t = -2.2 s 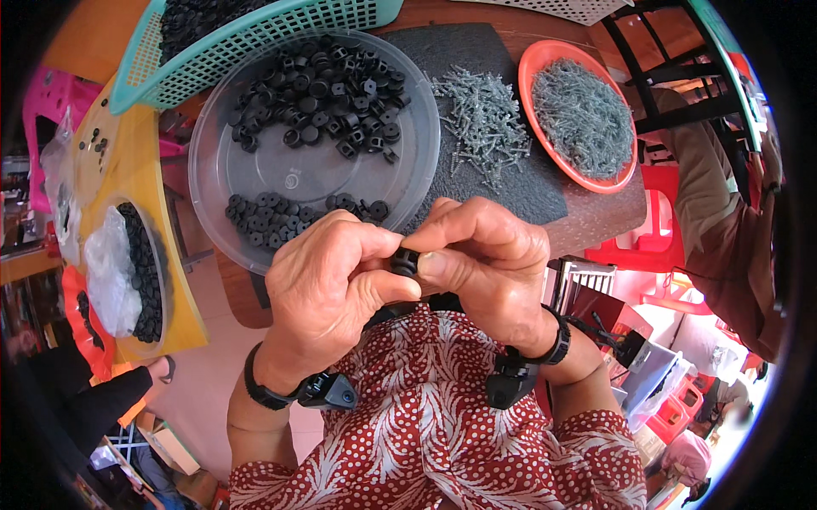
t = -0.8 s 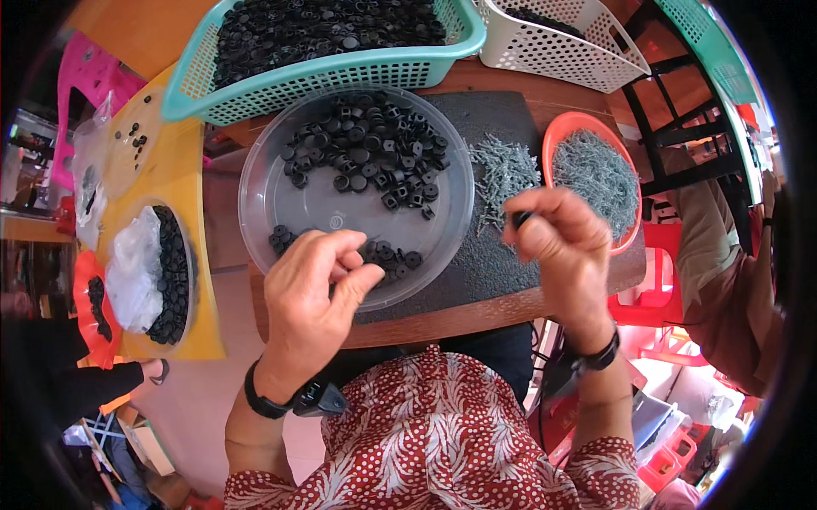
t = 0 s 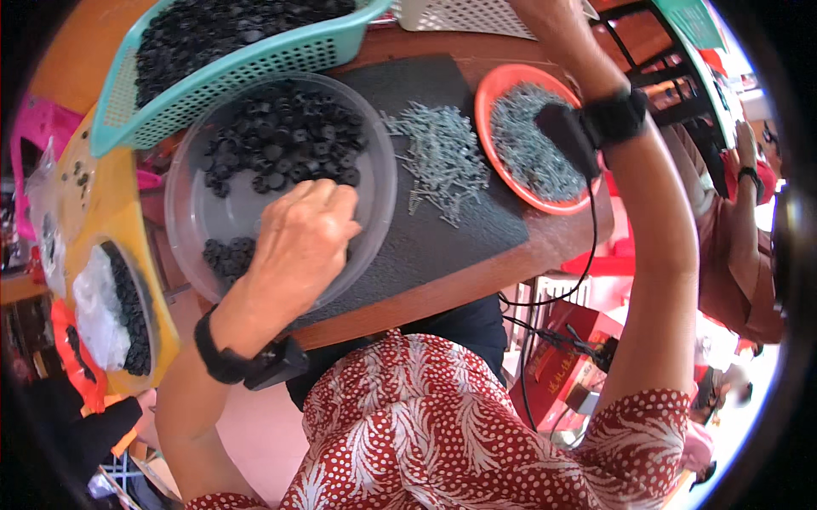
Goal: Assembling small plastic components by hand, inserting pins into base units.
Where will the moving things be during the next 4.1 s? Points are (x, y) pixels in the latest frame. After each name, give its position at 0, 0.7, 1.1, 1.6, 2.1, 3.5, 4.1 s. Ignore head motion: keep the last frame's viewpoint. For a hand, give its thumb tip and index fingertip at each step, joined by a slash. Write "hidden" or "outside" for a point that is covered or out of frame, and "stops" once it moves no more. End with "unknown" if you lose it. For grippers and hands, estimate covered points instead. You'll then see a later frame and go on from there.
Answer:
black plastic plunger disc: hidden (313, 263) (318, 265) (315, 271) (336, 285) (350, 298) (306, 272)
small metal spring: hidden hidden hidden hidden (365, 262) (360, 294) (319, 267)
left hand: (353, 226)/(346, 211) (317, 273)/(313, 243) (322, 279)/(317, 249) (324, 285)/(314, 250) (351, 300)/(332, 268) (355, 315)/(343, 282) (312, 285)/(301, 261)
right hand: outside (457, 228)/(464, 224) (453, 231)/(464, 227) (459, 224)/(457, 209) (379, 270)/(380, 248) (363, 301)/(377, 282) (349, 251)/(338, 232)

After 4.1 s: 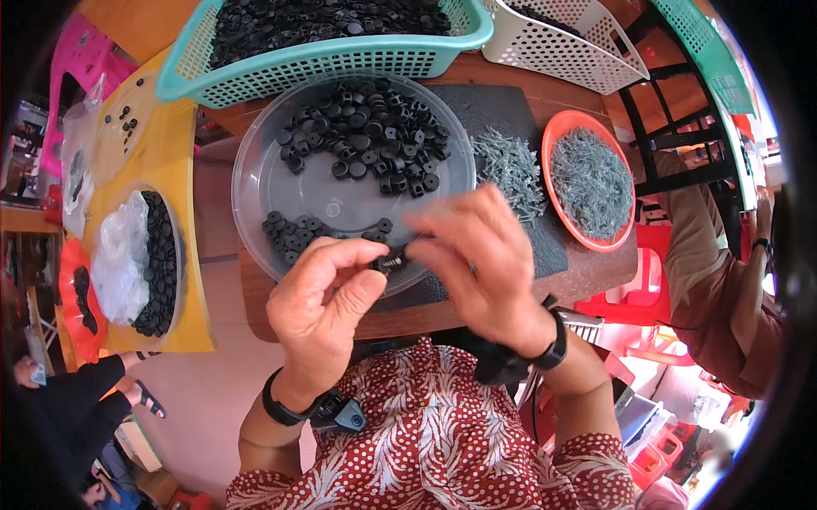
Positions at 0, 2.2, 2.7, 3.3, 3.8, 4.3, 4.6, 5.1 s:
black plastic plunger disc: (380, 264) (402, 268) (419, 269) (422, 270) (422, 277) (423, 279) hidden hidden
small metal spring: (394, 261) (416, 266) (431, 264) hidden hidden hidden hidden hidden
round black plastic housing: hidden (431, 256) (438, 259) (434, 263) (432, 269) (431, 278) stops
left hand: (385, 277)/(377, 253) (400, 278)/(390, 249) (421, 287)/(400, 256) (427, 283)/(409, 261) (431, 288)/(411, 253) (435, 298)/(422, 258) (435, 300)/(421, 258) (443, 298)/(428, 260)
right hand: (424, 251)/(424, 231) (435, 278)/(430, 241) (448, 275)/(439, 234) (442, 279)/(436, 237) (448, 272)/(439, 246) (445, 281)/(443, 259) (446, 285)/(444, 269) (446, 286)/(446, 271)

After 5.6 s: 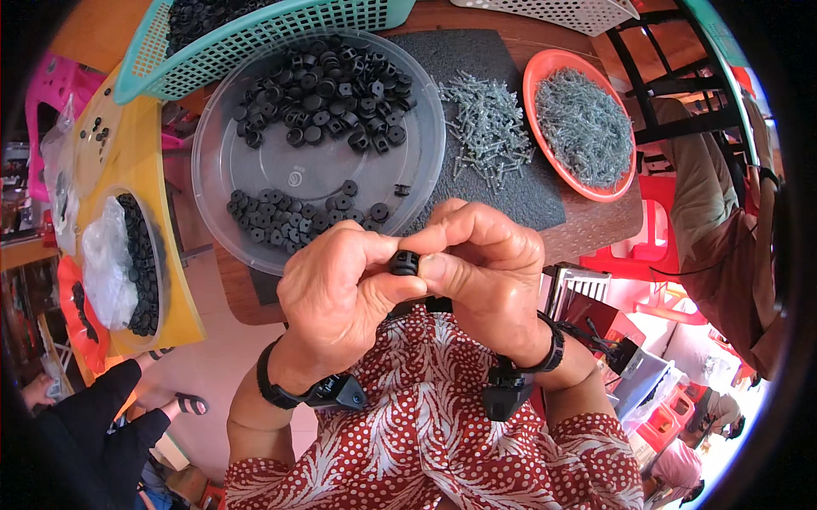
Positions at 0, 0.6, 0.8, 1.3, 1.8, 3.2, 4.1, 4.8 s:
round black plastic housing: (405, 263) (453, 206) (547, 43) hidden hidden hidden hidden hidden
black plastic plunger disc: hidden hidden hidden hidden hidden hidden (368, 230) (343, 230)
left hand: (433, 281)/(390, 254) (404, 258)/(389, 215) (329, 220)/(321, 187) (269, 175)/(266, 140) (308, 160)/(299, 138) (344, 192)/(343, 176) (367, 247)/(362, 213) (341, 233)/(332, 214)
right hand: (418, 262)/(413, 245) (466, 206)/(460, 186) (559, 37)/(553, 31) outside (523, 96)/(515, 80) (485, 173)/(478, 159) (389, 223)/(391, 200) (430, 212)/(436, 193)

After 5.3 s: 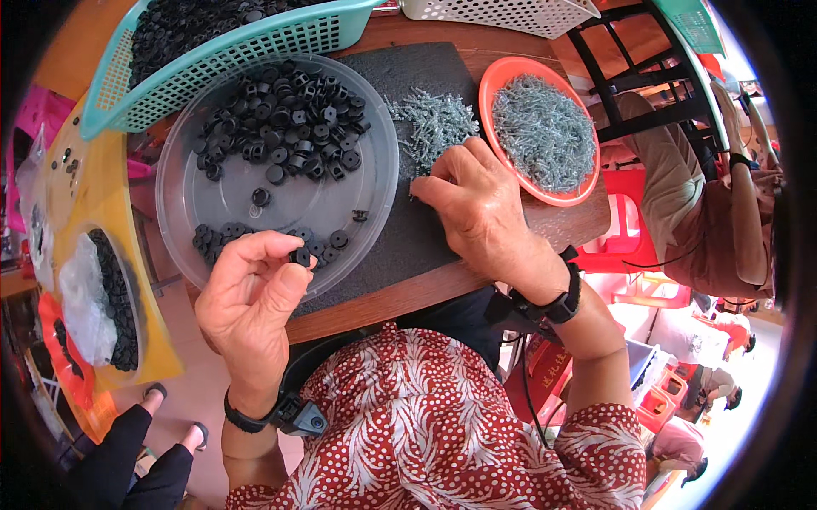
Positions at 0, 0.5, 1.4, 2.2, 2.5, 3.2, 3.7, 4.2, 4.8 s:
black plastic plunger disc: (300, 258) (301, 261) (306, 274) (221, 265) (206, 265) (254, 256) (267, 260) (283, 272) (299, 272)
small metal spring: hidden hidden (315, 275) (231, 260) (215, 259) (265, 247) (280, 253) (294, 264) (315, 262)
round black plastic housing: (260, 196) (260, 196) (260, 196) (260, 196) (264, 212) (276, 262) (295, 260) (317, 249) (316, 259)
left hand: (295, 265)/(285, 240) (297, 273)/(287, 245) (307, 287)/(297, 254) (218, 275)/(215, 251) (193, 276)/(197, 253) (243, 267)/(243, 239) (253, 273)/(257, 244) (280, 284)/(267, 257) (310, 284)/(281, 261)
right hand: (444, 204)/(432, 197) (428, 211)/(429, 197) (330, 281)/(330, 243) (293, 212)/(281, 191) (286, 197)/(270, 194) (298, 258)/(291, 238) (314, 281)/(302, 237) (337, 252)/(319, 227) (340, 254)/(316, 235)

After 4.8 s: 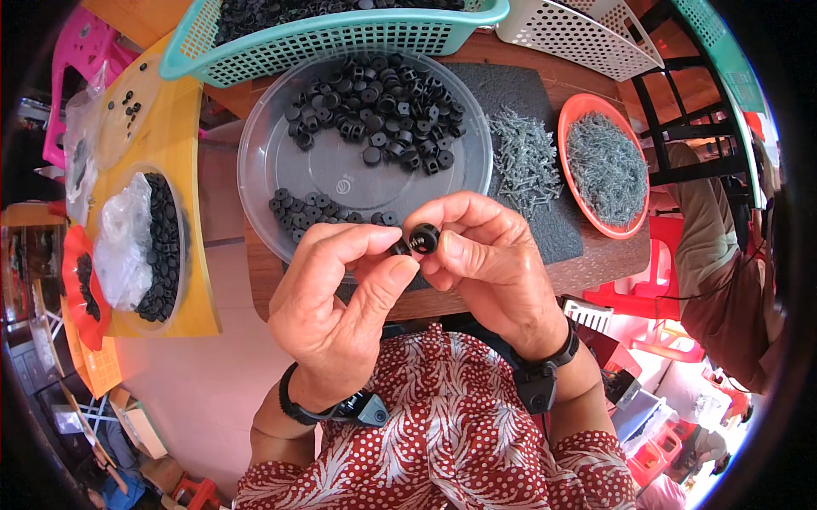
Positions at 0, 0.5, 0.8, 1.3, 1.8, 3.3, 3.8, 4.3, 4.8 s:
round black plastic housing: (424, 237) (420, 240) (418, 242) (423, 246) (424, 243) (428, 262) (433, 275) (432, 271) hidden
left hand: (408, 261)/(385, 234) (414, 262)/(391, 235) (415, 260)/(394, 236) (416, 271)/(397, 241) (415, 268)/(397, 240) (435, 281)/(419, 240) (448, 298)/(418, 257) (452, 291)/(419, 257) (359, 224)/(354, 199)
right hand: (446, 238)/(419, 217) (438, 244)/(417, 219) (434, 249)/(418, 220) (435, 259)/(425, 229) (439, 246)/(425, 223) (440, 267)/(435, 250) (444, 276)/(444, 262) (447, 279)/(441, 263) (605, 36)/(591, 43)

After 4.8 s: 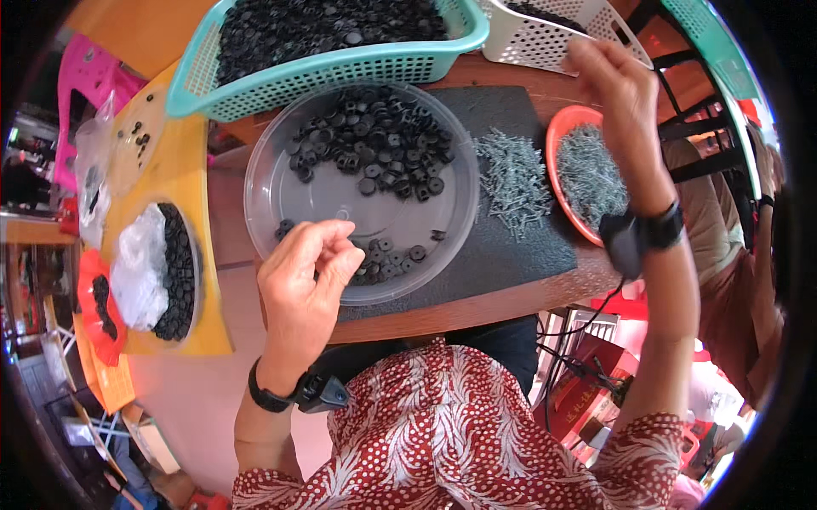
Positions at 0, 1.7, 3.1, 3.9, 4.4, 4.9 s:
black plastic plunger disc: hidden hidden (401, 243) (409, 256) (394, 247) (370, 260)
left hand: (357, 253)/(352, 231) (396, 238)/(388, 220) (377, 228)/(403, 242) (382, 242)/(405, 241) (373, 245)/(393, 236) (349, 261)/(363, 243)
right hand: (585, 52)/(573, 60) (447, 220)/(444, 190) (422, 230)/(411, 221) (417, 264)/(420, 240) (405, 258)/(415, 230) (485, 224)/(494, 220)

